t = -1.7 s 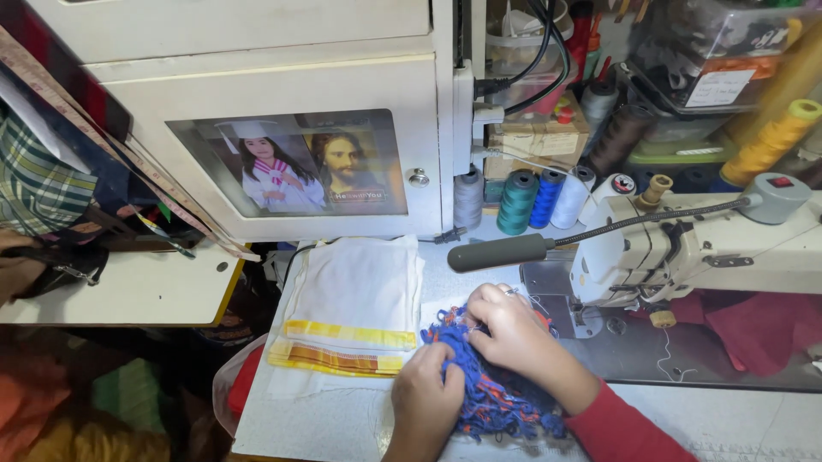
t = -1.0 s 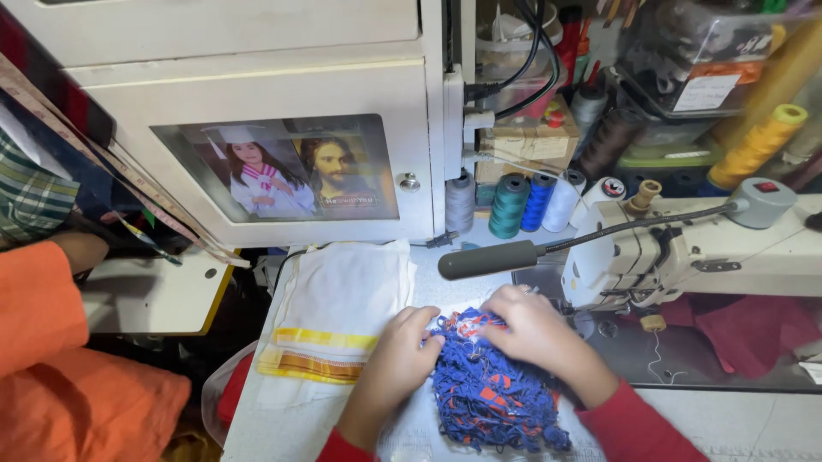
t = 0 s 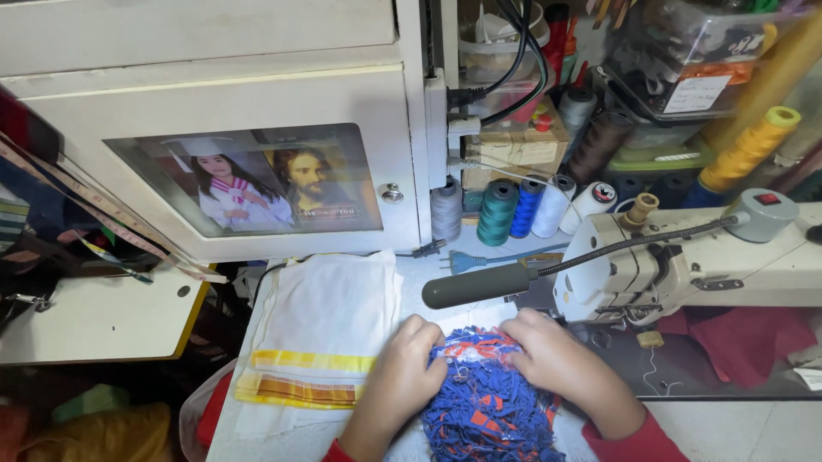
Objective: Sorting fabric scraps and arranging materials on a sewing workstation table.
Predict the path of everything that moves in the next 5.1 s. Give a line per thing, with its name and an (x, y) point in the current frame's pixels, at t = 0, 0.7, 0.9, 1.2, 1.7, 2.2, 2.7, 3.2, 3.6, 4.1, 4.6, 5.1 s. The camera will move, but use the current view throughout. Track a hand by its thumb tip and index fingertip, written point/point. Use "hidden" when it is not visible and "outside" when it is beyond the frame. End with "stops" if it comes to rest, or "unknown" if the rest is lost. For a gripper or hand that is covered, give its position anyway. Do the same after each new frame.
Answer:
left hand: (438, 359)/(439, 349) (430, 349)/(444, 326) (445, 357)/(460, 329) (449, 357)/(460, 338) (481, 369)/(485, 356) (498, 393)/(496, 355) (486, 390)/(490, 346) (490, 392)/(482, 337) (437, 343)/(436, 311) (440, 346)/(446, 318) (448, 355)/(456, 309) (443, 347)/(445, 326)
right hand: (509, 356)/(502, 330) (491, 329)/(481, 313) (491, 342)/(475, 331) (489, 343)/(486, 333) (557, 406)/(542, 392) (511, 359)/(515, 359) (523, 344)/(505, 331) (514, 369)/(495, 341) (487, 349)/(481, 306) (497, 352)/(475, 330) (488, 349)/(466, 340) (461, 353)/(450, 336)

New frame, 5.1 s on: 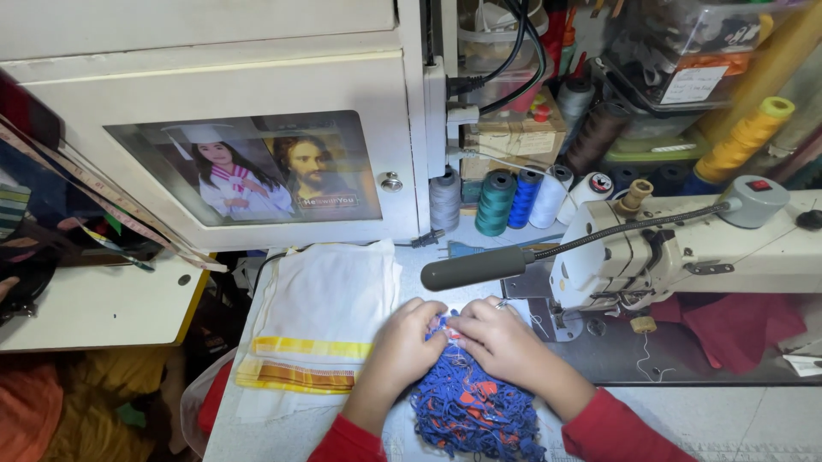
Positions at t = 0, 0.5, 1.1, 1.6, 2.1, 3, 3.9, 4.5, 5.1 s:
pile of blue and orange fabric scraps: (474, 389) (467, 380) (471, 377) (470, 378) (468, 370) (474, 367) stops
left hand: (440, 332)/(443, 313) (411, 318)/(424, 301) (417, 311)/(418, 300) (428, 325)/(428, 305) (438, 366)/(441, 334) (443, 428)/(449, 424) (512, 440)/(507, 423) (494, 423)/(491, 413) (437, 428)/(451, 416)
right hand: (458, 338)/(447, 322) (452, 334)/(441, 311) (457, 326)/(446, 299) (454, 333)/(442, 312) (477, 366)/(464, 356) (513, 416)/(515, 411) (528, 417)/(526, 390) (538, 421)/(529, 401) (508, 446)/(505, 408)

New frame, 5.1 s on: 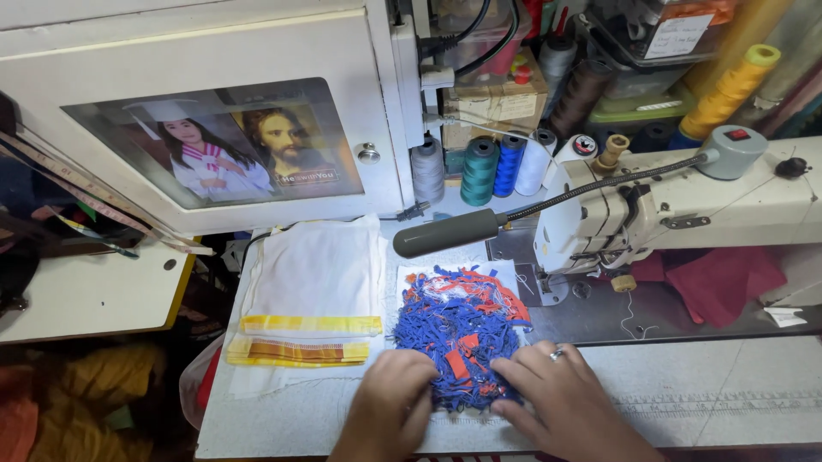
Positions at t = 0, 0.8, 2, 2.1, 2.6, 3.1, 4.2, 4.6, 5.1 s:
pile of blue and orange fabric scraps: (460, 338) (458, 342) (461, 348) (461, 347) (463, 353) (458, 355) stops
left hand: (423, 391)/(437, 379) (435, 384)/(429, 375) (421, 310)/(418, 282) (436, 303)/(428, 273) (412, 265)/(418, 260) (401, 263)/(404, 250) (497, 349)/(496, 303) (494, 342)/(495, 299) (494, 348)/(489, 297)
right hand: (494, 405)/(491, 369) (445, 335)/(459, 331) (477, 296)/(476, 267) (465, 302)/(467, 274) (450, 304)/(445, 284) (435, 289)/(424, 279) (515, 321)/(494, 289) (518, 336)/(501, 321) (514, 314)/(516, 322)

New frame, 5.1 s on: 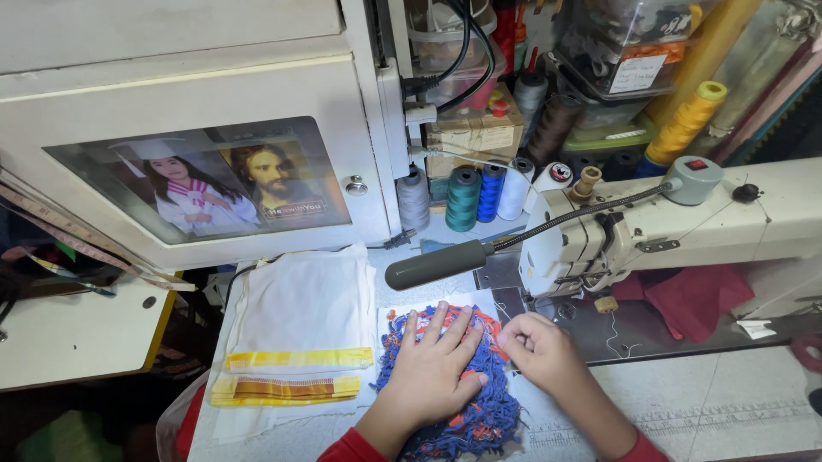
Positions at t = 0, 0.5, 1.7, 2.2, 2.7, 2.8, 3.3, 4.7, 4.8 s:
left hand: (487, 377)/(478, 325) (472, 365)/(481, 348) (474, 375)/(479, 330) (488, 381)/(481, 331) (487, 375)/(482, 329) (482, 366)/(482, 337) (504, 424)/(500, 375) (520, 458)/(518, 449) (519, 457)/(518, 449)
right hand: (504, 340)/(507, 348) (504, 347)/(504, 350) (500, 358)/(488, 328) (509, 386)/(493, 358) (531, 405)/(523, 383) (532, 428)/(535, 413) (514, 400)/(514, 405) (485, 394)/(486, 373) (484, 383)/(489, 375)

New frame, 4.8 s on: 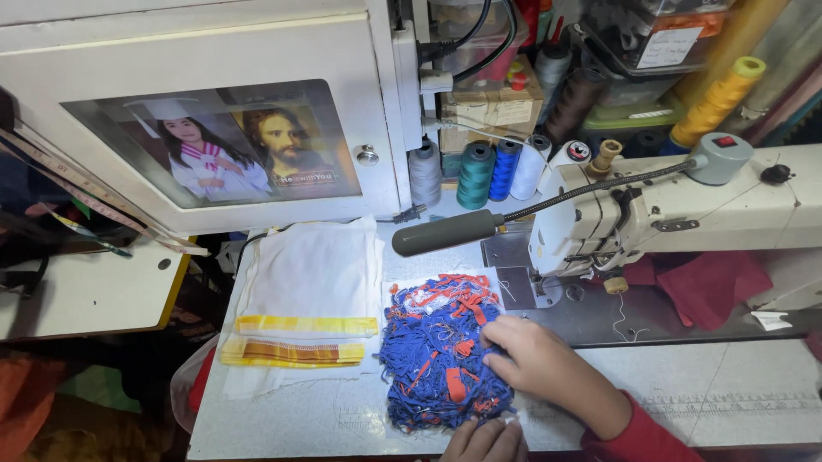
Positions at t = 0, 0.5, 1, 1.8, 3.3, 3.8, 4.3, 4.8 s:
left hand: (519, 430)/(518, 423) (518, 433)/(519, 430) (514, 431)/(516, 429) (502, 449)/(487, 436) (429, 439)/(411, 411) (410, 444)/(390, 414) (399, 407)/(402, 394) (395, 390)/(401, 379)
right hand: (488, 358)/(494, 351) (470, 363)/(480, 339) (477, 331)/(485, 324) (503, 358)/(494, 352) (422, 411)/(416, 392) (416, 407)/(413, 391) (409, 399)/(407, 372) (420, 371)/(405, 346)

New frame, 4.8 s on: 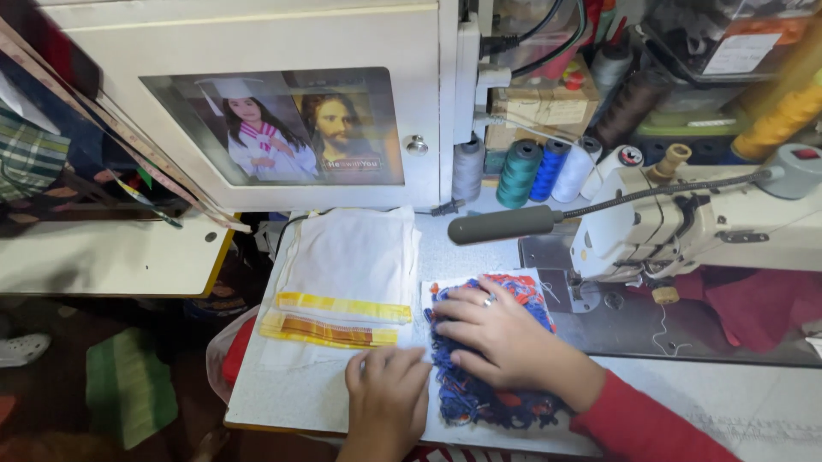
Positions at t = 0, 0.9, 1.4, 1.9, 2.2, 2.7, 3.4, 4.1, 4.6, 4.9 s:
pile of blue and orange fabric scraps: (493, 350) (497, 360) (499, 360) (499, 362) (498, 357) (493, 357) (483, 354) stops
left hand: (426, 379)/(431, 368) (430, 316)/(435, 277) (453, 309)/(443, 302) (453, 307)/(472, 300) (463, 307)/(479, 285) (450, 296)/(459, 282) (466, 361)/(465, 320) (463, 383)/(458, 334) (464, 356)/(455, 309) (454, 354)/(448, 308)
right hand: (452, 362)/(438, 336) (468, 324)/(450, 300) (501, 284)/(485, 272) (501, 314)/(485, 305) (517, 292)/(499, 281) (525, 296)/(508, 292) (478, 359)/(477, 306) (488, 383)/(483, 330) (470, 352)/(469, 301) (481, 346)/(476, 299)

